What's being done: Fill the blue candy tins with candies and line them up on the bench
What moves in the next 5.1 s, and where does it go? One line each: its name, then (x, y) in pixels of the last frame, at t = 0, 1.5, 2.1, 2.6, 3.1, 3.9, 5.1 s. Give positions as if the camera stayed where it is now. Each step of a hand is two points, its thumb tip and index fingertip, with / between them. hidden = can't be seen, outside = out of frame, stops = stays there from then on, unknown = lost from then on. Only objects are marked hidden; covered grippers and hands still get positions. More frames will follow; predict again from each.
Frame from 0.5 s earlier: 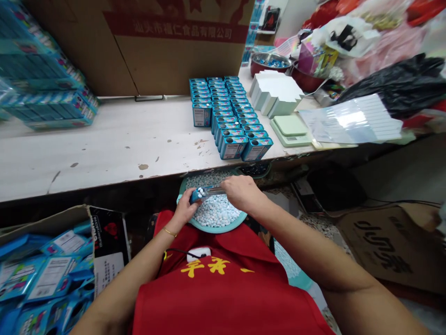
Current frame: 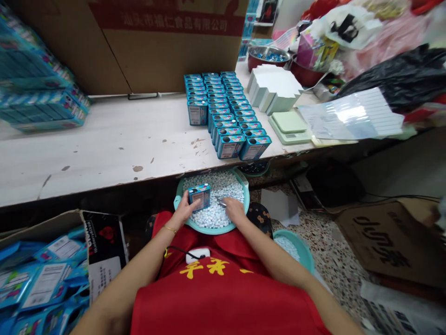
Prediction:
metal scoop: (221, 201) (232, 186) (227, 204) (222, 209) (221, 207) (224, 204) (207, 197)
blue candy tin: (199, 196) (180, 168) (176, 146) stops
blue candy tin: hidden hidden (30, 269) (38, 264) (62, 267) (156, 273) (195, 200)
left hand: (201, 200)/(197, 192) (179, 178)/(175, 168) (101, 198)/(91, 190) (62, 252)/(40, 255) (67, 254)/(64, 241) (147, 282)/(169, 253) (201, 205)/(200, 194)
right hand: (231, 205)/(225, 202) (251, 192)/(242, 189) (238, 210)/(235, 207) (234, 213)/(232, 211) (232, 211)/(229, 208) (231, 205)/(226, 204) (220, 190)/(218, 190)

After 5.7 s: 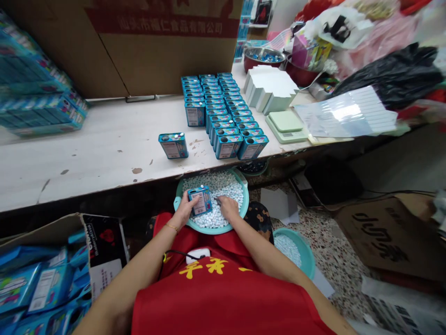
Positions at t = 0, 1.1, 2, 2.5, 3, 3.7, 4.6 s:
metal scoop: (217, 199) (209, 194) (216, 194) (210, 197) (228, 195) (215, 195) (208, 198)
blue candy tin: (200, 201) (192, 198) (183, 199) (195, 198) (193, 199) (182, 198) (192, 198)
left hand: (199, 195)/(195, 191) (199, 203)/(196, 192) (184, 203)/(178, 192) (199, 204)/(196, 193) (194, 205)/(190, 194) (184, 204)/(178, 193) (195, 205)/(192, 194)
right hand: (224, 203)/(218, 201) (226, 191)/(222, 192) (230, 197)/(224, 195) (229, 195)/(223, 197) (247, 196)/(239, 197) (229, 198)/(224, 197) (222, 196)/(218, 198)

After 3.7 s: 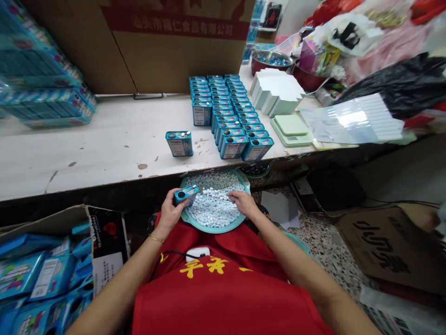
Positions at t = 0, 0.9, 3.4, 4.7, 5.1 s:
metal scoop: (218, 195) (211, 196) (218, 211) (219, 200) (214, 198)
blue candy tin: (186, 195) (196, 196) (204, 127) stops
blue candy tin: hidden hidden (53, 248) (173, 242) (173, 216)
left hand: (188, 201)/(182, 190) (198, 203)/(196, 192) (25, 260)/(31, 240) (176, 249)/(174, 233) (175, 223)/(171, 210)
right hand: (232, 198)/(226, 197) (226, 195)/(222, 197) (226, 221)/(226, 215) (223, 200)/(217, 198) (223, 198)/(218, 196)

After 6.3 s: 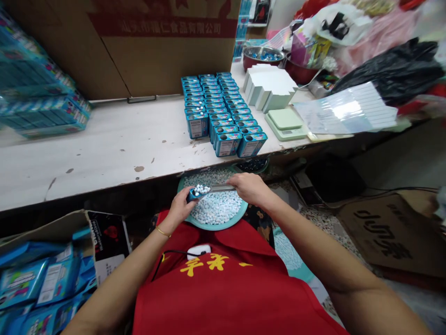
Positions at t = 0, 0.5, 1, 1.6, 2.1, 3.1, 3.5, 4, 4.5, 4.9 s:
metal scoop: (217, 189) (235, 193) (215, 194) (211, 192) (229, 190) (214, 191) (209, 191) (215, 196) (214, 188) (206, 193)
left hand: (197, 200)/(197, 188) (192, 195)/(188, 188) (187, 192)/(185, 187) (198, 199)/(197, 189) (192, 196)/(189, 188) (196, 198)/(194, 188) (197, 200)/(195, 189) (190, 197)/(185, 189) (191, 199)/(187, 189) (196, 201)/(195, 190)
right hand: (236, 186)/(227, 188) (249, 192)/(241, 193) (224, 196)/(220, 194) (229, 190)/(221, 192) (247, 190)/(238, 191) (228, 188)/(220, 189) (224, 188)/(220, 189) (221, 200)/(214, 196) (230, 190)/(222, 189) (221, 191)/(216, 192)

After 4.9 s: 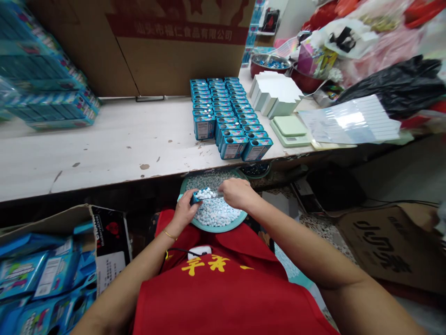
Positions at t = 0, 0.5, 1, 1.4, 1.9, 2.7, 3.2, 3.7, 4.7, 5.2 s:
metal scoop: (210, 195) (221, 193) (231, 193) (227, 189) (238, 180) (226, 204) (222, 211) (223, 214) (237, 202) (218, 198)
blue candy tin: (196, 197) (198, 195) (196, 193) (202, 191) (196, 174) (205, 134) stops
blue candy tin: hidden hidden hidden hidden hidden hidden (91, 257) (89, 252) (179, 252) (173, 245)
left hand: (200, 202)/(200, 191) (196, 202)/(197, 191) (195, 199)/(190, 188) (204, 197)/(200, 186) (197, 179)/(193, 167) (96, 187)/(76, 179) unknown
right hand: (226, 193)/(221, 194) (239, 193)/(233, 195) (248, 195)/(239, 193) (245, 194)/(235, 187) (258, 189)/(247, 183) (240, 209)/(234, 206) (233, 217)/(232, 213) (234, 220)/(231, 217) (252, 205)/(244, 206) (222, 200)/(216, 198)

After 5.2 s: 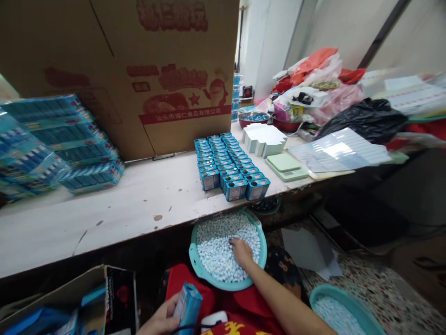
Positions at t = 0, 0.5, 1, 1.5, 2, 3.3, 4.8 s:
metal scoop: (232, 243) (232, 228) (223, 237) (245, 247) (230, 235) (231, 245) (229, 245)
blue candy tin: (188, 309) (205, 246) (210, 240) (200, 242) (197, 243) (199, 239) (200, 244)
left hand: (179, 317)/(194, 289) (203, 251)/(199, 237) (214, 247)/(211, 234) (201, 247)/(194, 234) (199, 249)/(192, 237) (200, 247)/(194, 235) (199, 251)/(194, 240)
right hand: (236, 246)/(230, 244) (246, 231)/(239, 230) (239, 230)/(235, 231) (255, 243)/(249, 244) (243, 238)/(237, 236) (236, 247)/(233, 247) (235, 248)/(231, 248)

